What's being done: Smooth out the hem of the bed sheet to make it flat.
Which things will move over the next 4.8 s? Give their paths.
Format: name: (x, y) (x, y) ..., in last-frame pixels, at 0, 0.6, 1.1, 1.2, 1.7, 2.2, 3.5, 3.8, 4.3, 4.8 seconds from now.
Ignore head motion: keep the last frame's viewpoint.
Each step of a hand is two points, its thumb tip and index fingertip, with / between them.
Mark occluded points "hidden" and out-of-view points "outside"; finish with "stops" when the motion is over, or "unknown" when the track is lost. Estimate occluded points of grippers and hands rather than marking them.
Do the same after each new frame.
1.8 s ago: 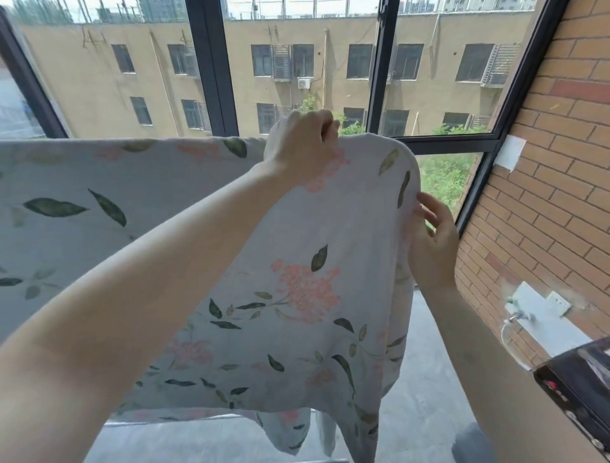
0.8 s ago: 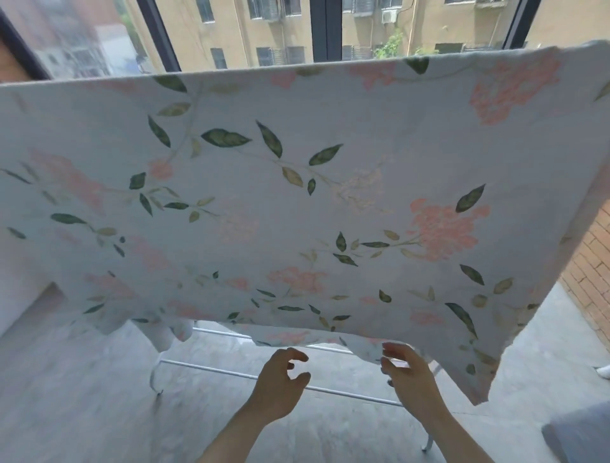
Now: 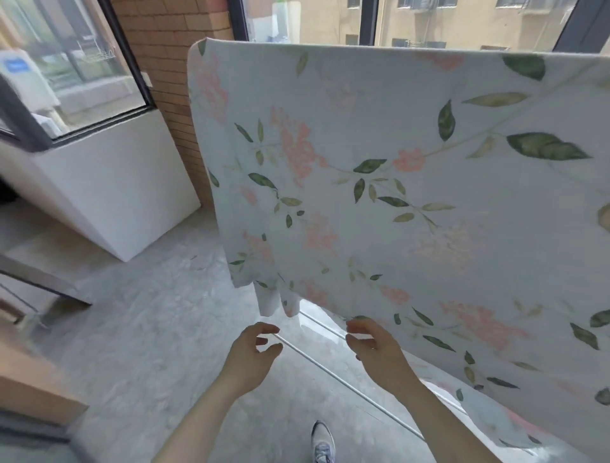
white floral bed sheet: (419, 210) (419, 210) (419, 210) (419, 210) (419, 210) (292, 225) (382, 252) stops
left hand: (279, 342)/(279, 331) (224, 276)/(223, 270) (211, 265)/(211, 265) (215, 265)/(213, 265) (237, 268)/(232, 279) (236, 276)/(234, 280) (247, 283)/(242, 292) (253, 292)/(251, 291) (299, 322)/(299, 318) (390, 371)/(390, 366)
right hand: (348, 338)/(346, 327) (274, 267)/(276, 262) (253, 265)/(258, 263) (248, 263)/(256, 263) (263, 273)/(274, 281) (270, 271)/(272, 275) (267, 299)/(272, 303) (274, 310)/(282, 306) (327, 344)/(337, 340) (421, 406)/(435, 405)

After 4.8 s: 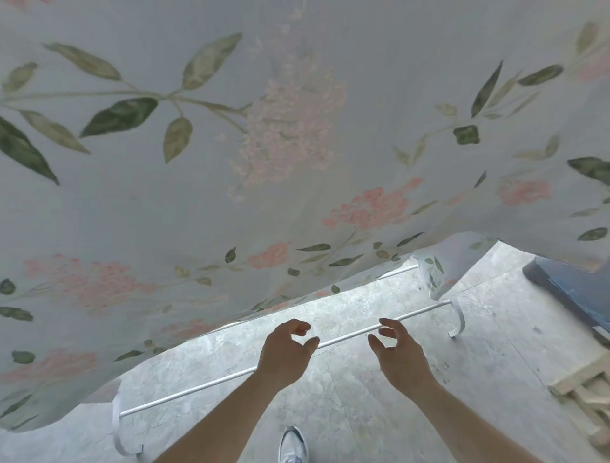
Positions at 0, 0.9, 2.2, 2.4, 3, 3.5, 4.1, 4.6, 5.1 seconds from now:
white floral bed sheet: (286, 158) (286, 158) (421, 158) (409, 170) (386, 188) (380, 167) stops
left hand: (316, 335)/(312, 328) (449, 251)/(434, 252) (433, 240)/(429, 250) (419, 251)/(417, 262) (401, 254)/(395, 268) (423, 303)/(411, 304) outside/(597, 323) outside unknown
right hand: (369, 337)/(377, 320) (518, 249)/(516, 259) (507, 240)/(510, 246) (490, 251)/(491, 256) (465, 263)/(466, 267) (488, 273)/(489, 274) outside outside outside

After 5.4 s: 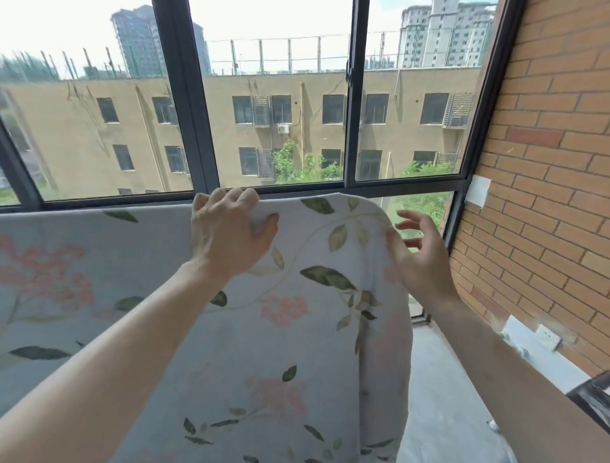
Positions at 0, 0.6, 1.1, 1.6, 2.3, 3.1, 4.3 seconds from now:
white floral bed sheet: (210, 344) (203, 347) (199, 349) (205, 352) (205, 343) (206, 340) (55, 363)
left hand: (274, 217)/(251, 215) (266, 213)/(240, 221) (272, 211)/(246, 221) (282, 210)/(250, 224) (278, 212)/(242, 221) (281, 218)/(251, 225) (20, 265)/(5, 207)
right hand: (391, 225)/(397, 213) (385, 214)/(381, 223) (392, 223)/(392, 230) (381, 207)/(380, 214) (406, 238)/(406, 244) (361, 198)/(362, 219) (161, 218)/(173, 218)

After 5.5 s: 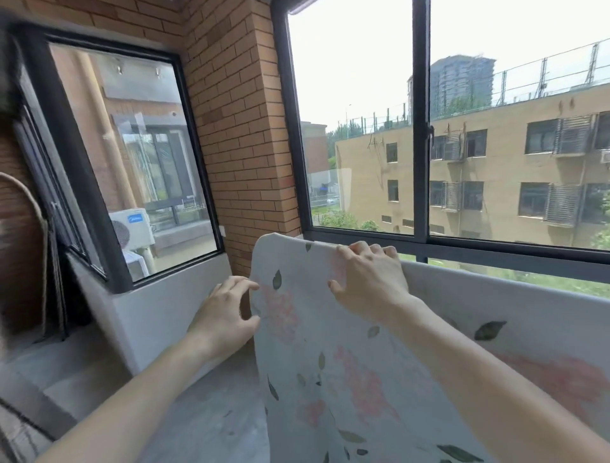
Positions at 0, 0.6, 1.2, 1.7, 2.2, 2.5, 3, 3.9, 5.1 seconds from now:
white floral bed sheet: (419, 382) (393, 369) (382, 380) (394, 390) (405, 402) (399, 407) (386, 406) (386, 393) (421, 417)
left hand: (255, 317)/(257, 288) (252, 267)/(256, 254) (247, 258)/(249, 262) (253, 243)/(261, 239) (262, 250)/(265, 255) (256, 267)/(265, 268) (233, 286)/(242, 288) (256, 271)/(257, 280) (256, 334)/(266, 314)
right hand: (329, 278)/(340, 246) (317, 264)/(332, 251) (281, 248)/(302, 249) (287, 242)/(308, 261) (288, 252)/(310, 255) (286, 254)/(309, 252) (285, 256)/(308, 251) (289, 255)/(309, 249) (287, 339)/(307, 310)

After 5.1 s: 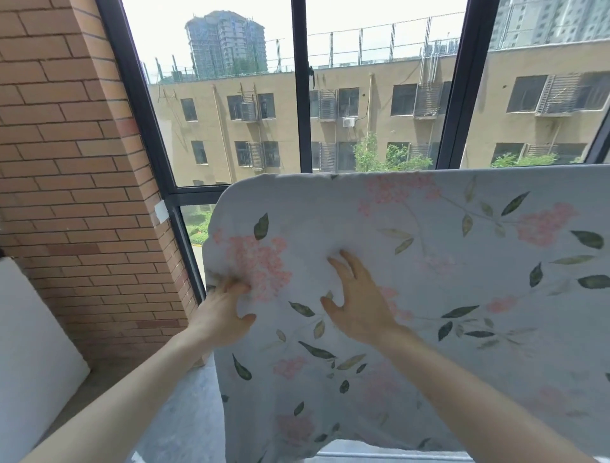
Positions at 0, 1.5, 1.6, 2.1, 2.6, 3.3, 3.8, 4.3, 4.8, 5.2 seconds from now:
white floral bed sheet: (419, 305) (347, 298) (337, 303) (310, 338) (302, 344) (418, 283) stops
left hand: (254, 312)/(249, 286) outside outside (243, 456)/outside (239, 453)/(241, 457) (314, 454)/(309, 444) (455, 415)/(446, 395) (546, 420)/(531, 405) (488, 440)/(475, 432) outside/(432, 458)
right hand: (322, 293)/(330, 254) (320, 455)/(328, 459) (314, 449)/(321, 453) (304, 448)/(308, 454) (308, 460)/outside outside/(382, 461) (535, 459)/(543, 440) outside (595, 453)/(596, 450) (531, 448)/(531, 449)

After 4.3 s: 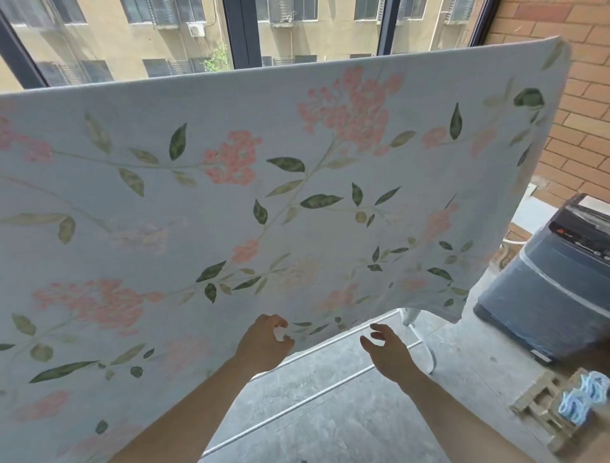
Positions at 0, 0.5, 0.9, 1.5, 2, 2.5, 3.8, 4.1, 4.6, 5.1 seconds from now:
white floral bed sheet: (257, 220) (257, 220) (257, 220) (227, 284) (233, 292) (268, 276) (365, 248) (364, 248) (386, 208) (386, 208)
left hand: (294, 336)/(288, 324) (273, 360)/(264, 357) (258, 387)/(241, 389) (248, 371)/(237, 379) (245, 367)/(245, 372) (282, 368)/(280, 381) (370, 314)/(373, 320) (368, 317)/(373, 326) (434, 279)/(428, 275) (524, 126)/(523, 105)
right hand: (362, 338)/(368, 327) (343, 337)/(348, 332) (317, 344)/(321, 342) (302, 346)/(311, 348) (305, 346)/(308, 347) (323, 353)/(327, 355) (432, 306)/(433, 309) (430, 310)/(429, 315) (459, 278)/(459, 274) (548, 152)/(548, 145)

